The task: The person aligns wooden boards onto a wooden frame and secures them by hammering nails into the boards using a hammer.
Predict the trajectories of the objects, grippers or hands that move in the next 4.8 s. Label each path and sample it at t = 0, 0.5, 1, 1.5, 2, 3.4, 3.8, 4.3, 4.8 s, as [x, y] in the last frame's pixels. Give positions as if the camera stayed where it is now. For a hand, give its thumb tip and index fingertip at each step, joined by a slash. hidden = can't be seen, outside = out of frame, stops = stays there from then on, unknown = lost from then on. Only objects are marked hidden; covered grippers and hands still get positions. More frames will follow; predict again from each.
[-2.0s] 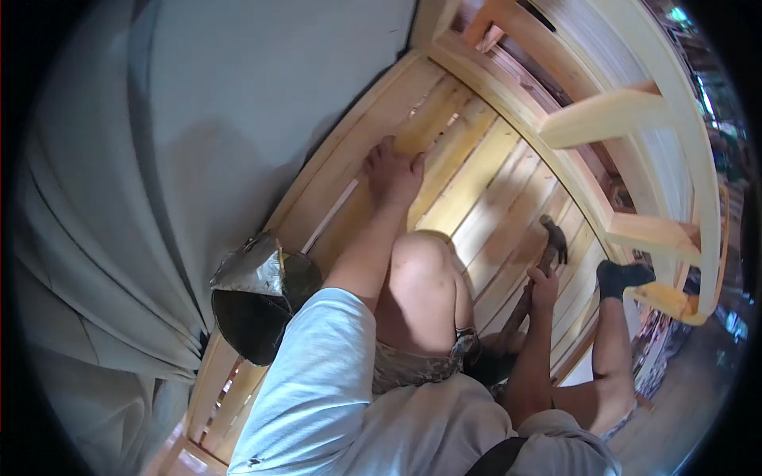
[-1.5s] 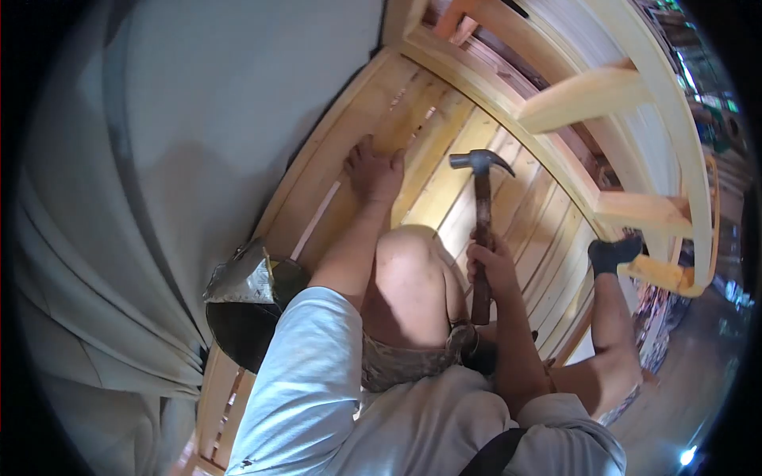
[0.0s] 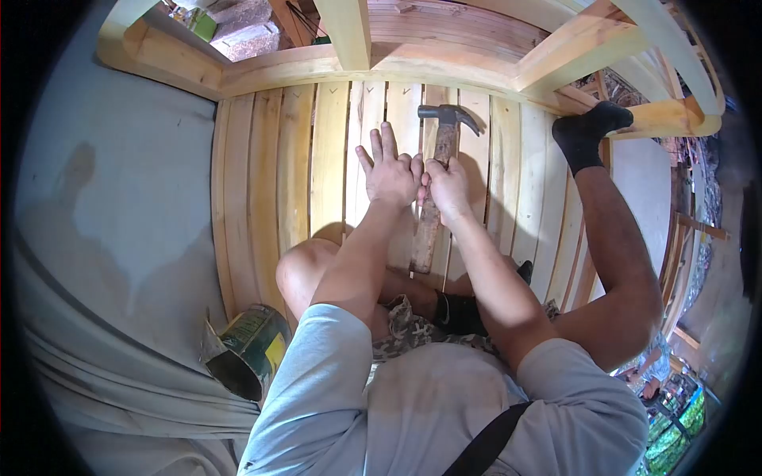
claw hammer with wooden handle: [439, 173] [438, 175] [438, 177] [417, 174] [404, 170] [360, 169] [324, 159] [310, 159] [307, 164]
left hand: [418, 157]/[403, 161] [418, 159]/[403, 162] [418, 158]/[403, 162] [383, 153]/[369, 154] [380, 153]/[367, 155] [331, 156]/[328, 158] [312, 169]/[309, 172] [307, 165]/[302, 172] [305, 169]/[301, 172]
right hand: [429, 158]/[431, 164] [429, 161]/[429, 167] [427, 165]/[427, 171] [407, 162]/[408, 166] [392, 158]/[394, 159] [347, 156]/[348, 159] [310, 144]/[309, 147] [300, 146]/[300, 150] [297, 152]/[296, 156]

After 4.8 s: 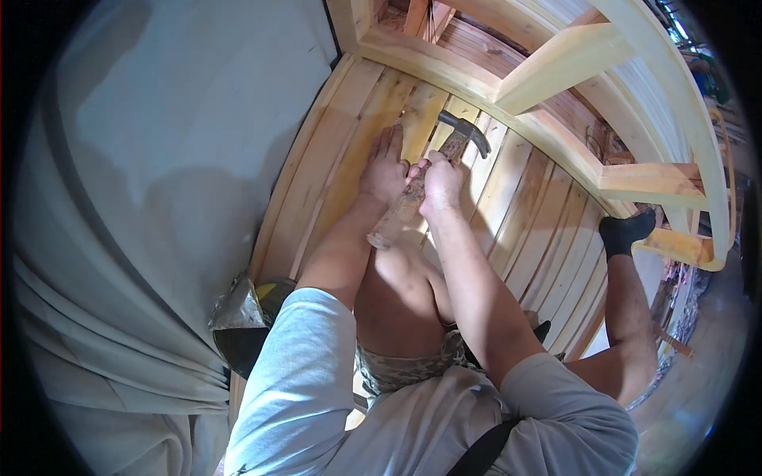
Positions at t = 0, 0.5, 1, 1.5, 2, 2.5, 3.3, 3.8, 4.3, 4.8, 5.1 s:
claw hammer with wooden handle: [433, 168] [428, 168] [403, 151] [400, 150] [442, 187] [423, 168] [368, 130] [355, 128] stops
left hand: [409, 167]/[398, 167] [411, 163]/[398, 125] [409, 165]/[403, 133] [413, 164]/[404, 131] [406, 152]/[392, 146] [387, 138]/[374, 132] [375, 141]/[368, 124] [373, 143]/[365, 130] [376, 145]/[367, 133] stops
right hand: [428, 152]/[426, 155] [427, 151]/[423, 154] [402, 130]/[397, 130] [399, 131]/[395, 132] [439, 168]/[437, 171] [416, 150]/[415, 153] [354, 122]/[359, 103] [344, 126]/[354, 104] stops

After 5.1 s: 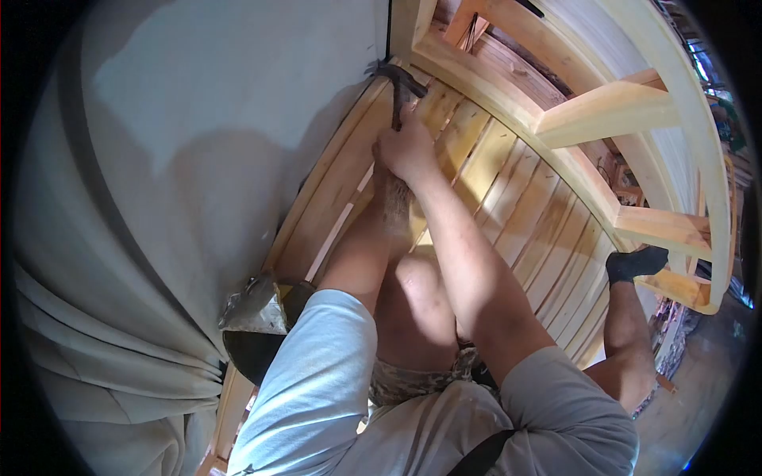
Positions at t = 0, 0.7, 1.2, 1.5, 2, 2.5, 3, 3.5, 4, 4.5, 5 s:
claw hammer with wooden handle: [399, 133] [500, 228] [464, 180] [453, 172] [489, 141] [475, 144] [477, 145] [488, 137] [526, 243] [548, 278] [558, 282]
left hand: [419, 153]/[409, 143] [428, 148]/[412, 136] [428, 150]/[416, 138] [428, 150]/[421, 141] [429, 149]/[412, 143] [420, 149]/[408, 146] [420, 150]/[408, 147] [419, 149]/[409, 144] [425, 151]/[407, 147] [508, 195]/[487, 179] [530, 229]/[507, 216]
right hand: [392, 132]/[400, 111] [503, 241]/[495, 222] [465, 160]/[456, 163] [452, 152]/[445, 154] [477, 175]/[471, 177] [478, 180]/[480, 186] [481, 180]/[486, 181] [482, 176]/[490, 179] [508, 257]/[509, 256] [545, 270]/[539, 276] [558, 277]/[550, 273]

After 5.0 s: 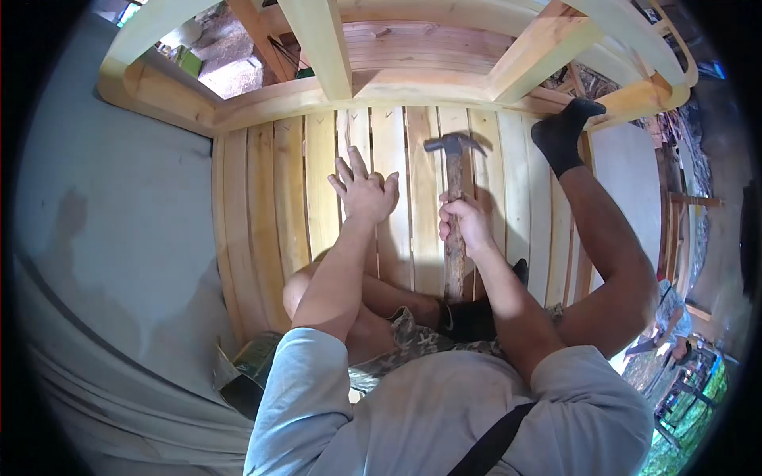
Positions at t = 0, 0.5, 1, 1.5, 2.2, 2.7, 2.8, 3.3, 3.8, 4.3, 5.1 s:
claw hammer with wooden handle: [455, 202] [436, 188] [431, 191] [436, 192] [445, 183] [424, 150] [444, 134] [433, 143] [424, 160] [416, 160] [424, 175]
left hand: [394, 176]/[375, 178] [408, 182]/[387, 184] [405, 183]/[386, 182] [403, 182]/[386, 183] [406, 201]/[391, 179] [416, 208]/[395, 182] [416, 207]/[397, 183] stops
right hand: [447, 198]/[440, 200] [431, 174]/[422, 178] [422, 178]/[416, 185] [428, 184]/[422, 180] [443, 214]/[447, 228] [429, 180]/[430, 193] [432, 182]/[428, 187] [427, 190]/[428, 186] [428, 181]/[431, 195] [421, 184]/[425, 197] [433, 177]/[412, 188]

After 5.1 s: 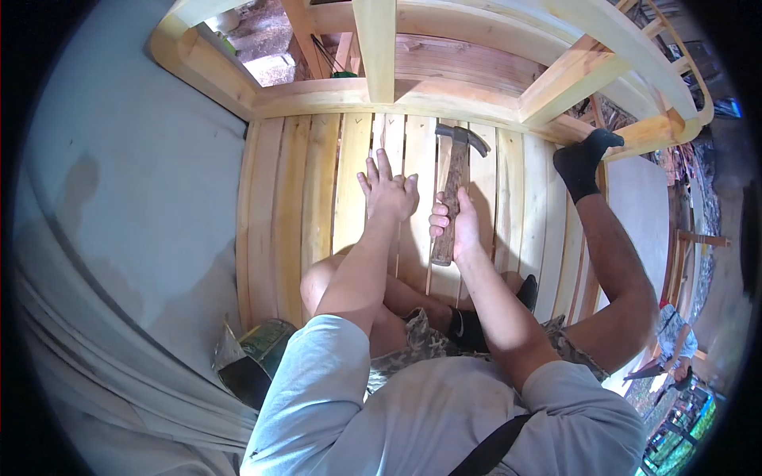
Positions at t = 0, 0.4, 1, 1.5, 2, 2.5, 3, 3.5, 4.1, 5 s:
claw hammer with wooden handle: [454, 184] [452, 198] [425, 196] [448, 213] [421, 204] [391, 183] [348, 175] [302, 180] [307, 179] [373, 192]
left hand: [410, 176]/[395, 177] [400, 176]/[384, 184] [402, 177]/[390, 186] [398, 173]/[388, 178] [361, 165]/[351, 173] [363, 164]/[357, 175] [332, 163]/[330, 172] [329, 165]/[315, 164] [328, 163]/[313, 162] [334, 160]/[328, 169]
right hand: [461, 187]/[441, 195] [453, 206]/[441, 218] [413, 208]/[409, 217] [439, 236]/[442, 240] [421, 221]/[415, 234] [389, 204]/[392, 210] [368, 206]/[363, 186] [314, 202]/[307, 177] [316, 202]/[316, 175] [377, 210]/[371, 208]

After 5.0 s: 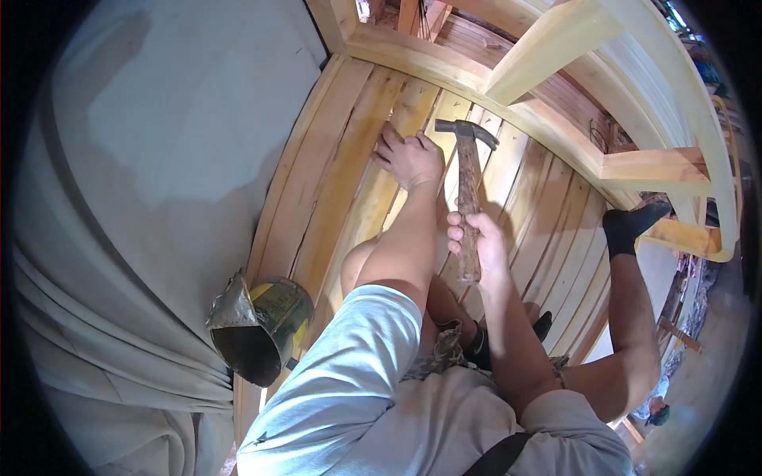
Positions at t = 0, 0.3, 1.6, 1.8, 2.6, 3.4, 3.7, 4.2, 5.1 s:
claw hammer with wooden handle: [468, 190] [449, 174] [476, 198] [473, 199] [475, 201] [462, 144] [456, 138] [465, 124] [493, 240]
left hand: [421, 134]/[406, 139] [419, 135]/[409, 140] [419, 137]/[408, 138] [412, 142]/[398, 138] [411, 148]/[397, 143] [411, 149]/[402, 148] [411, 148]/[405, 145] [411, 148]/[404, 146] [418, 154]/[404, 148]
right hand: [467, 211]/[459, 205] [440, 170]/[432, 169] [467, 243]/[480, 213] [463, 243]/[476, 215] [466, 240]/[474, 236] [465, 190]/[465, 204] [462, 175]/[464, 191] [465, 182]/[468, 187] [476, 267]/[483, 267]

